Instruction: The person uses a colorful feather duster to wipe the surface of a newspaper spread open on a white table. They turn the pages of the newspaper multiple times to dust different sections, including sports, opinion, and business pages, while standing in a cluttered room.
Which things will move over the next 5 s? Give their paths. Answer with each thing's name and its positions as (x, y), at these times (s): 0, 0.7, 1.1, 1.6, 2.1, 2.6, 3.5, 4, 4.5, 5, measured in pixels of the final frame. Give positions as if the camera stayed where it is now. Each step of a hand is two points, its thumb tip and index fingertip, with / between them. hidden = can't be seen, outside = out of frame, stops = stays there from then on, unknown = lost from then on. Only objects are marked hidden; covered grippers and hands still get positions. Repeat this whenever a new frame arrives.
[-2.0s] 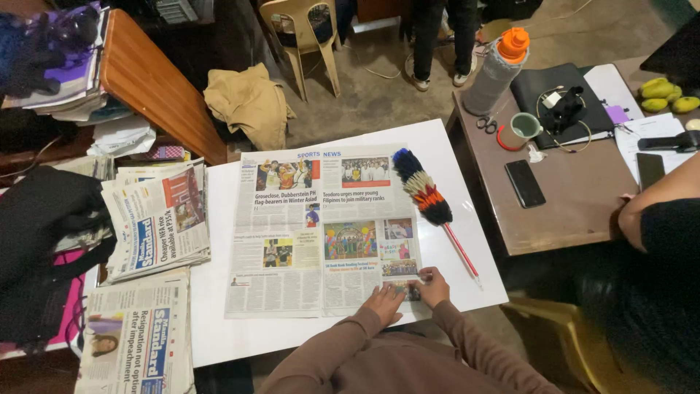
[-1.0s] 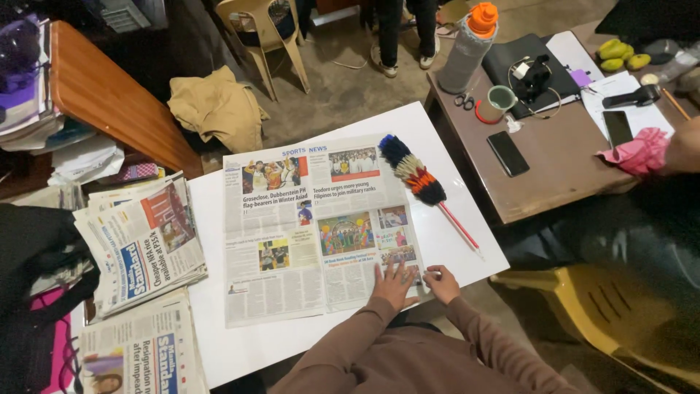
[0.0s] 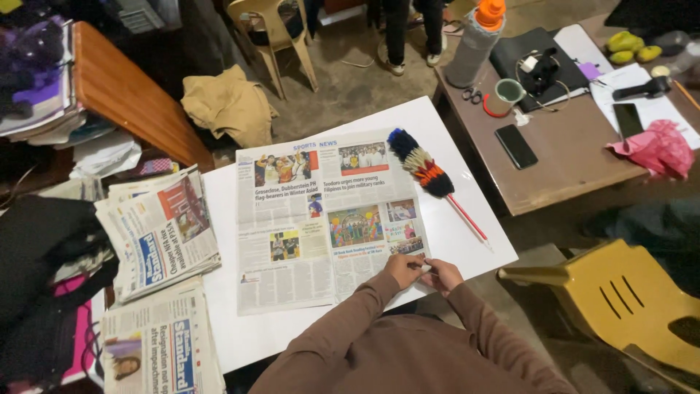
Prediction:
open newspaper: (330, 222) (324, 226) (323, 223) (324, 226) (321, 214) (320, 215) (319, 210) stops
left hand: (422, 271)/(423, 262) (423, 278)/(419, 264) (416, 283)/(414, 268) (409, 279)/(409, 265) (403, 266)/(406, 255) (409, 266)/(409, 253) (409, 267)/(409, 249) stops
right hand: (430, 257)/(424, 262) (425, 260)/(420, 265) (419, 260)/(417, 265) (416, 259)/(410, 265) (416, 257)/(414, 256) stops

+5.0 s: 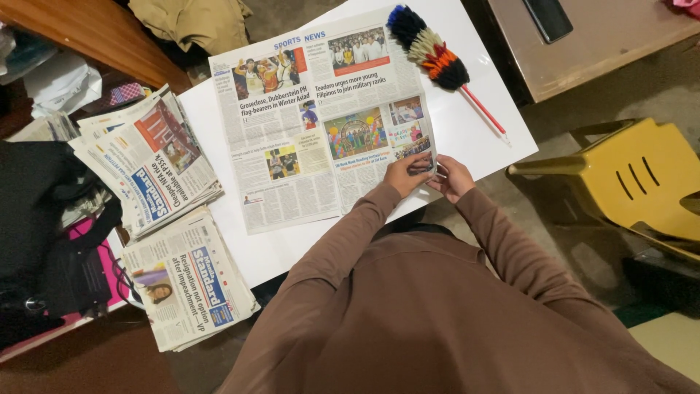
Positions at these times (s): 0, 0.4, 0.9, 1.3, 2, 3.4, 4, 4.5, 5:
open newspaper: (324, 120) (321, 123) (323, 130) (324, 129) (324, 133) (315, 144) (318, 139) (325, 136) (324, 145)
left hand: (431, 175)/(429, 153) (424, 168)/(424, 154) (425, 176)/(425, 161) (427, 176)/(427, 167) (367, 155)/(367, 151) (352, 173)/(345, 167) (270, 195)/(264, 193) (278, 236)/(264, 236) (299, 209)/(280, 194)
right hand: (440, 157)/(431, 158) (433, 164)/(430, 158) (433, 167)/(431, 162) (435, 171)/(433, 165) (443, 187)/(441, 166) (390, 170)/(381, 153) (422, 163)/(421, 145) (433, 166)/(432, 150) (411, 175)/(412, 143)

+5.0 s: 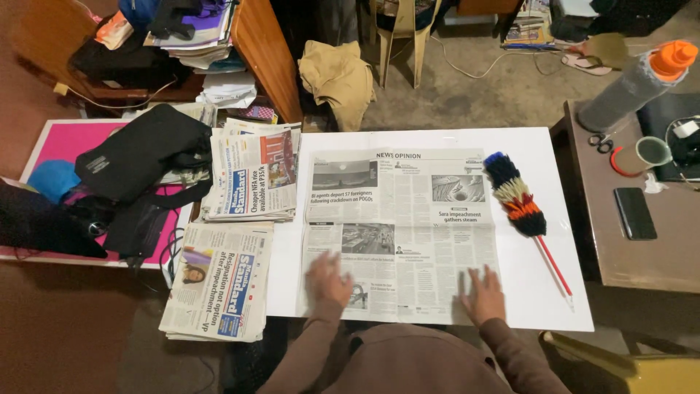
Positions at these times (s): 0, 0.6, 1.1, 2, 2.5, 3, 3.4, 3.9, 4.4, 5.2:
colorful feather duster: (523, 209) (523, 209) (523, 209) (515, 212) (430, 227) (395, 191) (373, 188) (368, 148) (393, 174) (428, 310)
left hand: (347, 274)/(338, 253) (409, 258)/(399, 231) (410, 252)/(396, 223) (407, 308)/(397, 277) (403, 301)/(395, 278) (397, 322)/(393, 296) (394, 334)/(397, 303) (398, 338)/(399, 310) (393, 335)/(393, 312) (377, 303)/(389, 289)
right hand: (459, 295)/(471, 267) (429, 302)/(444, 271) (429, 305)/(445, 274) (531, 255)/(540, 252) (464, 256)/(460, 252) (427, 212)/(432, 214) (401, 205)/(410, 206) (395, 169)/(403, 171) (427, 185)/(435, 187) (458, 357)/(460, 361)

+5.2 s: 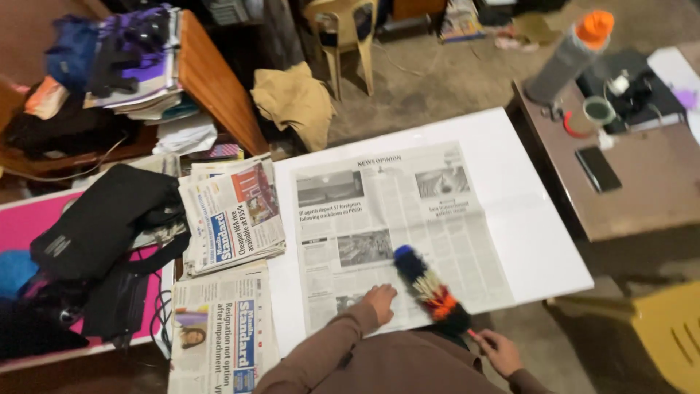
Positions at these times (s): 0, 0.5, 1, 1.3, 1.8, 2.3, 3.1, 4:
colorful feather duster: (437, 301) (498, 306) (454, 249) (485, 224) (436, 189) (422, 195) (484, 196) (541, 281)
left hand: (387, 308)/(395, 291) (385, 328)/(413, 306) (391, 327)/(413, 304) (398, 320)/(412, 293) (416, 319)/(415, 298) (426, 310)/(417, 294) (410, 320)/(413, 293) (398, 320)/(413, 297)
right hand: (477, 339)/(478, 343) (493, 354)/(496, 355) (470, 297)/(473, 292) (479, 264)/(481, 263) (466, 214)/(466, 212) (461, 198)/(460, 196) (506, 235)/(504, 234) (540, 327)/(541, 333)

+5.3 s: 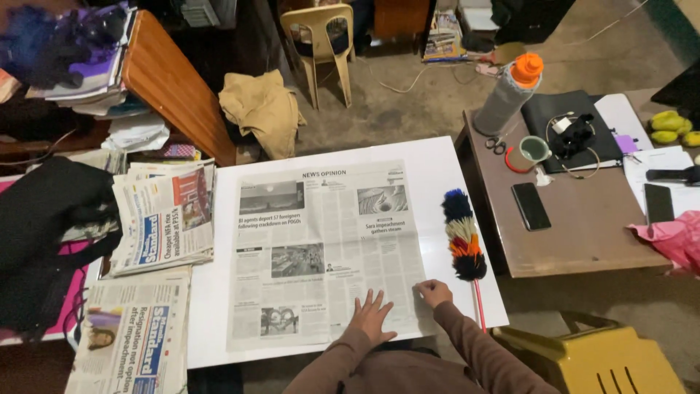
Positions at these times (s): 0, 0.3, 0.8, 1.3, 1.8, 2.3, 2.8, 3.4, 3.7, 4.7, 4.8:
left hand: (394, 334)/(391, 301) (393, 335)/(390, 299) (396, 332)/(390, 295) (395, 307)/(387, 291) (409, 326)/(394, 282) (409, 320)/(409, 298) (416, 313)/(411, 296) (404, 308)/(402, 291) stops
right hand: (416, 286)/(421, 286) (416, 290)/(432, 275) (419, 305)/(435, 289) (411, 295)/(413, 300) (400, 289)/(403, 292) (421, 276)/(414, 282) (419, 285)/(410, 293) (408, 295)/(405, 296) (408, 295)/(405, 295) stops

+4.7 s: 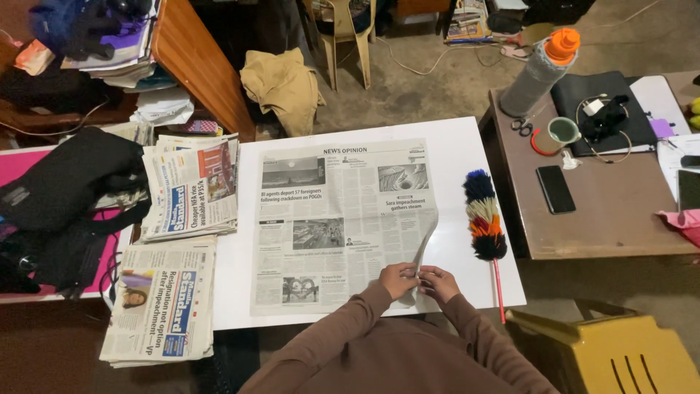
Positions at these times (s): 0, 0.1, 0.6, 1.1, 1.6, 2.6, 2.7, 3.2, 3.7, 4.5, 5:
open newspaper: (345, 224) (345, 223) (346, 224) (349, 226) (349, 226) (343, 220) (339, 221) (329, 231) (337, 209) stops
colorful feather duster: (486, 228) (486, 228) (486, 228) (486, 228) (486, 228) (486, 228) (486, 228) (486, 228) (486, 228) (480, 222) (348, 227)
left hand: (419, 283)/(415, 264) (420, 283)/(416, 265) (419, 282)/(416, 268) (414, 281)/(415, 270) (416, 285)/(409, 283) (265, 297)/(265, 299) (258, 303)/(258, 306) (333, 272)/(325, 251) (375, 256)/(366, 232) (361, 259)/(352, 240) (327, 305)/(313, 281)
right hand: (422, 272)/(419, 270) (426, 273)/(421, 269) (431, 276)/(426, 271) (430, 276)/(426, 271) (425, 278)/(433, 273) (443, 282)/(440, 283) (442, 282)/(441, 281) (411, 294)/(418, 263) (411, 282)/(417, 257) (483, 268)/(484, 271) (391, 226)/(390, 225)

